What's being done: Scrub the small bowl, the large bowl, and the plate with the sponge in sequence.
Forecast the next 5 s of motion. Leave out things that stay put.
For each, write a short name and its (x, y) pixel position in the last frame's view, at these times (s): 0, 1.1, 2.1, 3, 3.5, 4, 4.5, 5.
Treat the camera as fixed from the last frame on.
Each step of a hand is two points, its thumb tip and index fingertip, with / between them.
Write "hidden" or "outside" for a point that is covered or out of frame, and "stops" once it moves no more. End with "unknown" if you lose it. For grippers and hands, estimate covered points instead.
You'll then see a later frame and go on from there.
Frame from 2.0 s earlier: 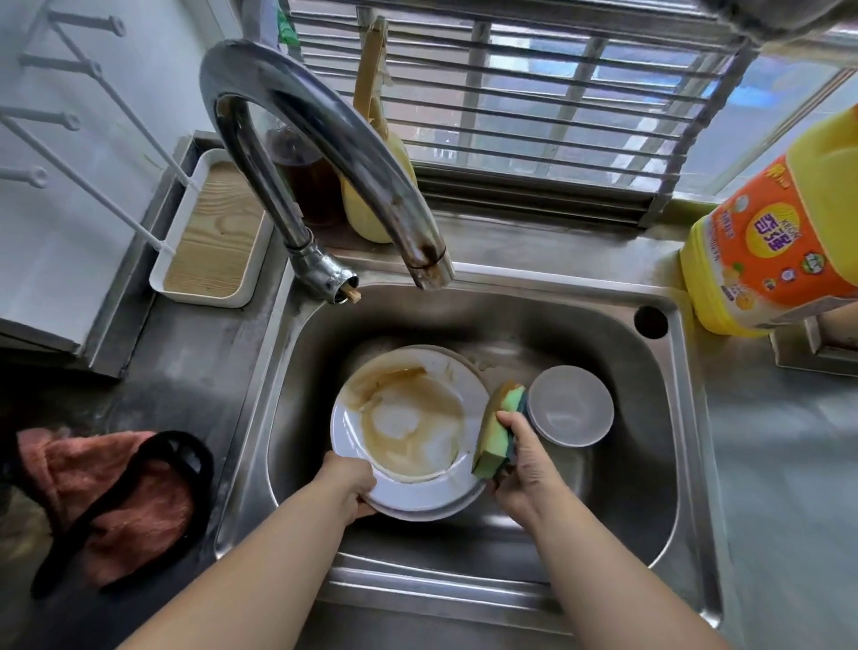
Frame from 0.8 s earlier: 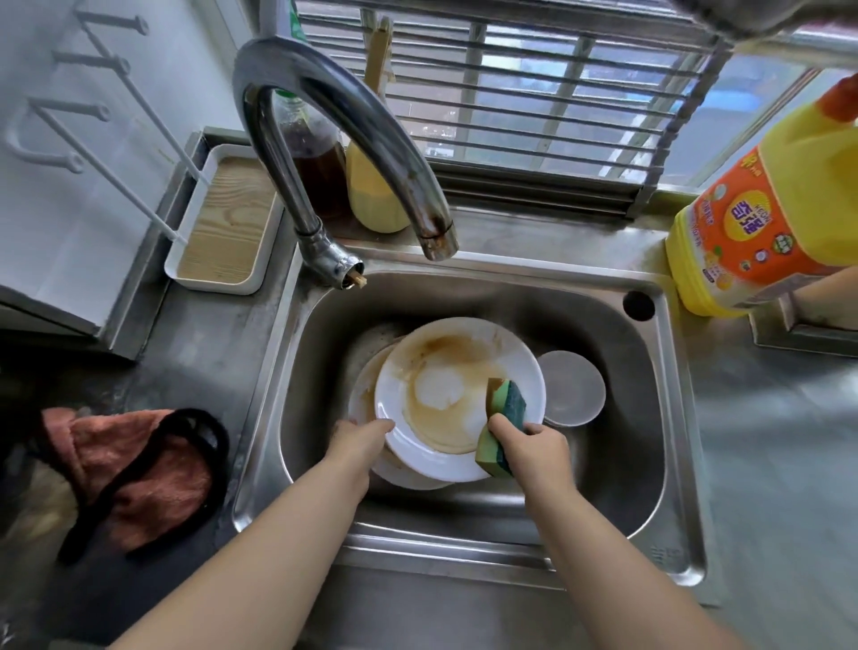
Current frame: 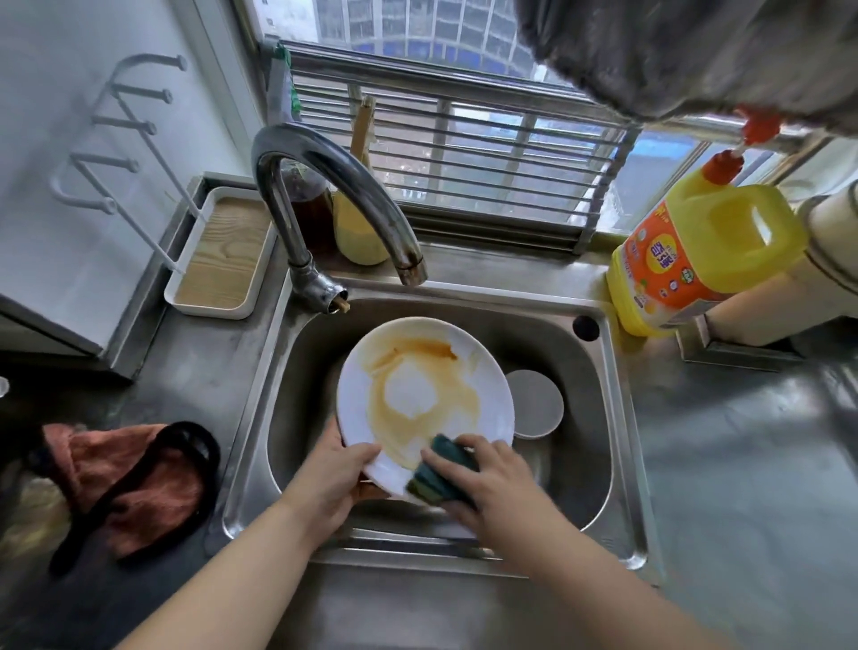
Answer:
white plate: (424, 406) (414, 384) (418, 392) (428, 404) (414, 413) (419, 403) (427, 378) (424, 390)
green and yellow sponge: (442, 469) (444, 440) (428, 460) (473, 449) (425, 472) (478, 435) (475, 427) (429, 456)
left hand: (384, 445)/(378, 398) (386, 437)/(386, 385) (375, 440)/(387, 395) (394, 447)/(401, 390) (377, 452)/(389, 398) (392, 436)/(407, 394) (387, 412)/(400, 375) (393, 441)/(404, 386)
right hand: (439, 500)/(428, 452) (441, 468)/(437, 436) (419, 494)/(414, 451) (456, 460)/(457, 413) (422, 498)/(411, 450) (468, 439)/(470, 405) (477, 459)/(470, 408) (419, 485)/(414, 430)

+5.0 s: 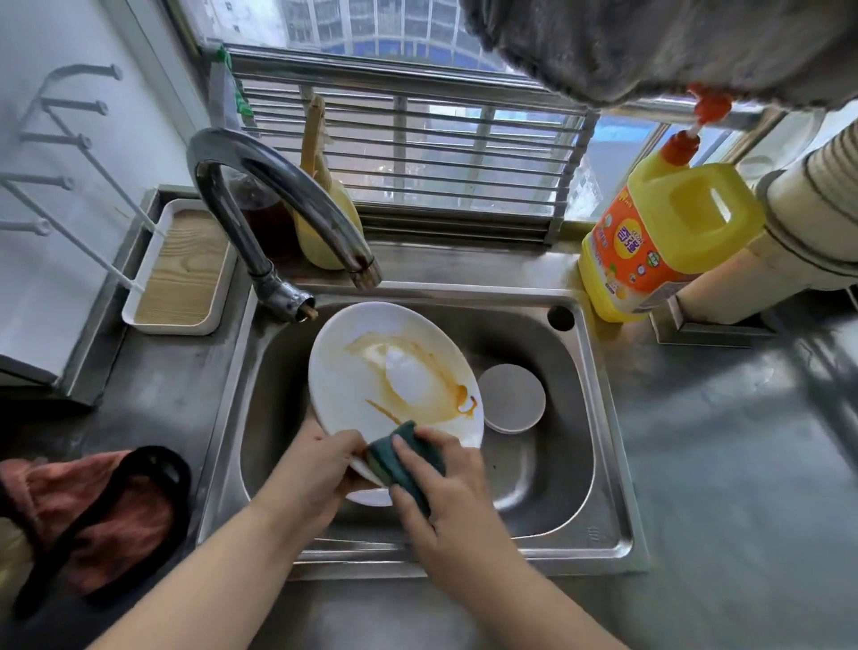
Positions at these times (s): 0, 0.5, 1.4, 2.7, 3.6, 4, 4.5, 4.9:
white plate: (395, 394) (392, 410) (408, 412) (386, 417) (393, 407) (408, 422) (433, 427) (416, 429)
green and yellow sponge: (404, 461) (472, 438) (407, 456) (467, 449) (455, 441) (462, 410) (426, 371) (453, 353)
left hand: (367, 448)/(375, 391) (366, 451)/(373, 397) (379, 459)/(394, 415) (331, 436)/(344, 417) (364, 464)/(369, 409) (382, 477)/(393, 429) (399, 488)/(418, 439) (386, 484)/(387, 412)
right hand: (393, 492)/(388, 435) (468, 442)/(465, 411) (389, 491)/(394, 452) (451, 482)/(454, 430) (459, 455)/(446, 412) (462, 418)/(463, 371) (426, 394)/(421, 343) (466, 377)/(445, 336)

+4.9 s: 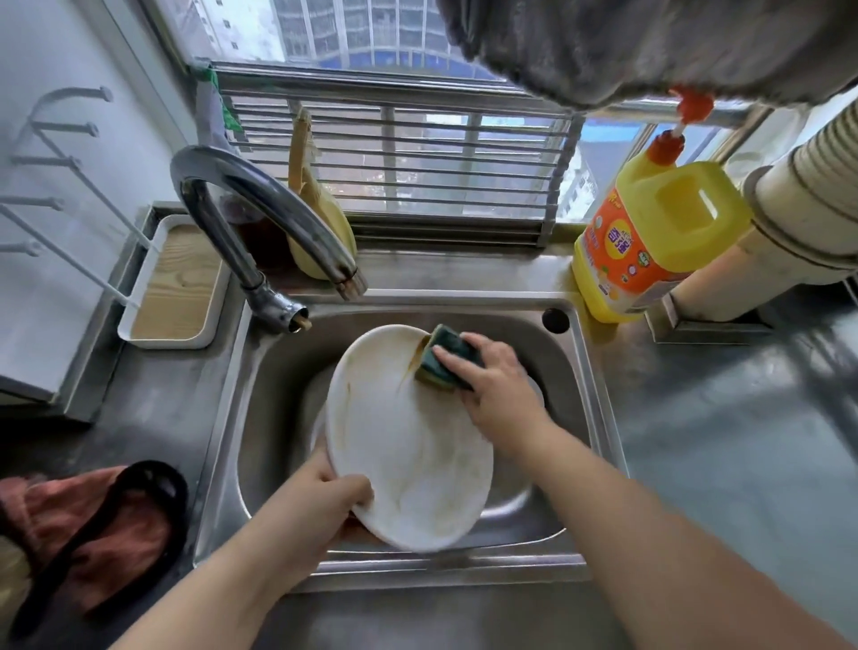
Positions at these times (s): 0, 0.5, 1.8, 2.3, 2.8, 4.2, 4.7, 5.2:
white plate: (409, 437) (384, 402) (357, 383) (410, 455) (391, 426) (429, 415) (444, 365) (459, 356)
green and yellow sponge: (446, 359) (447, 457) (424, 445) (502, 385) (477, 376) hidden (535, 538) (526, 492)
left hand: (379, 494)/(380, 421) (358, 461)/(353, 396) (356, 441)/(346, 394) (361, 466)/(368, 433) (319, 466)/(375, 393) (351, 465)/(397, 412) (362, 404)/(379, 387) (399, 366)/(416, 367)
right hand: (460, 383)/(438, 343) (459, 491)/(432, 442) (423, 473)/(413, 420) (488, 385)/(506, 351) (469, 390)/(486, 341) unknown

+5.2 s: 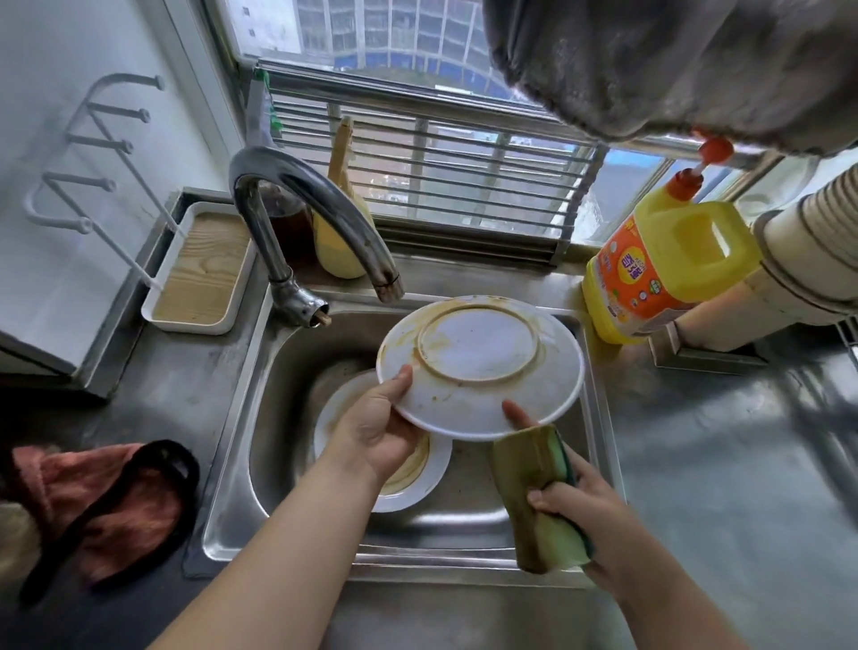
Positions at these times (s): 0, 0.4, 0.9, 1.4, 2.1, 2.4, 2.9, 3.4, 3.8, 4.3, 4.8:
white plate: (480, 365) (423, 358) (401, 418) (401, 419) (407, 408) (415, 409) (429, 402) (436, 426) (427, 416) (433, 403) (419, 367)
green and yellow sponge: (540, 497) (547, 466) (435, 322) (418, 339) (447, 323) (441, 312) (506, 391) (436, 338) (417, 342) (460, 331) (439, 350)
left hand: (419, 368)/(432, 371) (376, 366)/(392, 363) (383, 378)/(403, 389) (384, 367)/(407, 375) (389, 361)/(404, 374) (392, 363)/(409, 372) (401, 411)/(394, 394) (413, 357)/(424, 368) (391, 357)/(412, 367) (387, 354)/(410, 364) (386, 337)/(407, 342)
right hand: (533, 519)/(499, 412) (508, 468)/(557, 377) (411, 324)/(445, 279) (405, 350)/(423, 298) (433, 320)/(453, 285) (428, 316)/(456, 277) (502, 361)/(497, 354) (407, 351)/(430, 288) (394, 356)/(418, 296) (439, 338)/(465, 292) (414, 359)/(437, 303)

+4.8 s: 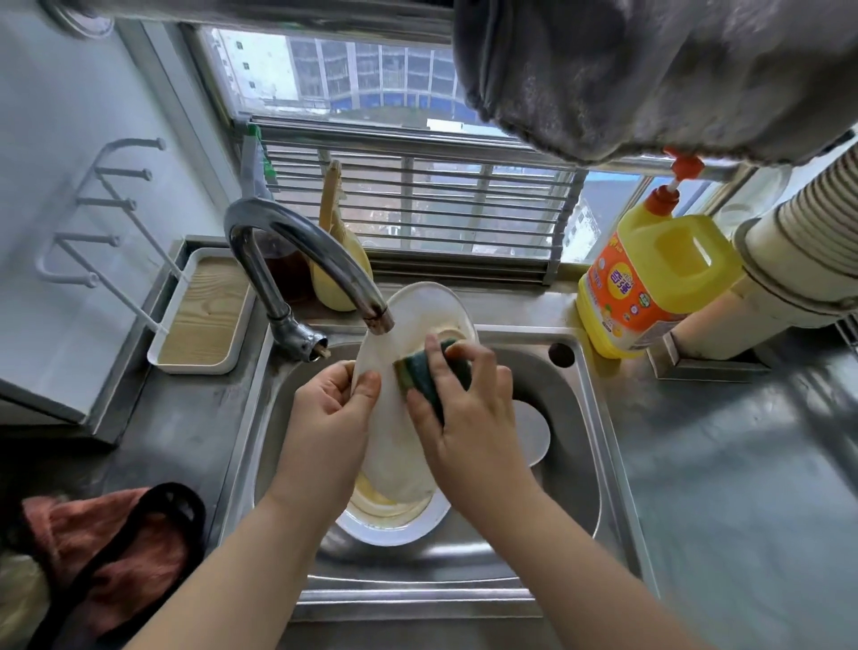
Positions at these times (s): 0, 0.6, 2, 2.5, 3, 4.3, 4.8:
white plate: (413, 394) (422, 431) (430, 444) (429, 432) (437, 453) (423, 444) (424, 451)
green and yellow sponge: (432, 377) (477, 386) (447, 336) (463, 340) (428, 359) (410, 369) (467, 353)
left hand: (379, 367)/(400, 371) (379, 419)/(390, 418) (397, 393)/(411, 407) (398, 388)/(411, 408) (392, 396)/(412, 405) (396, 389)/(416, 400) (382, 397)/(393, 417)
right hand: (407, 387)/(428, 330) (475, 363)/(485, 345) (436, 328)/(460, 295) (456, 329)/(481, 312) (405, 357)/(439, 309) (384, 379)/(411, 315) (459, 341)/(485, 317)

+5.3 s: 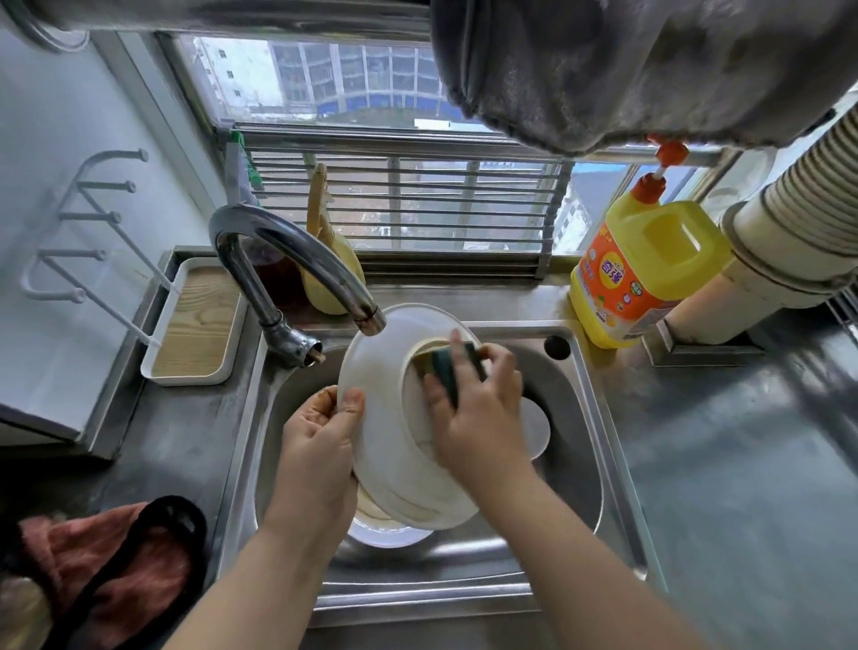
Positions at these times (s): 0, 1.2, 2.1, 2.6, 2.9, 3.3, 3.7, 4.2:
white plate: (417, 415) (439, 444) (436, 464) (436, 445) (435, 435) (423, 433) (415, 435) (426, 440)
green and yellow sponge: (449, 370) (452, 335) (408, 365) (456, 345) (456, 339) (460, 337) (496, 404) (508, 369)
left hand: (357, 385)/(373, 392) (397, 422)/(412, 421) (401, 396)/(419, 404) (382, 388)/(397, 404) (378, 391)/(394, 405) (375, 379)/(389, 395) (359, 384)/(372, 400) (389, 429)/(391, 412)
right hand: (423, 371)/(453, 324) (435, 335)/(457, 301) (393, 379)/(409, 311) (445, 343)/(465, 305) (450, 336)/(468, 304) (458, 334)/(477, 309) (490, 368)/(491, 374) (494, 350)/(502, 324)

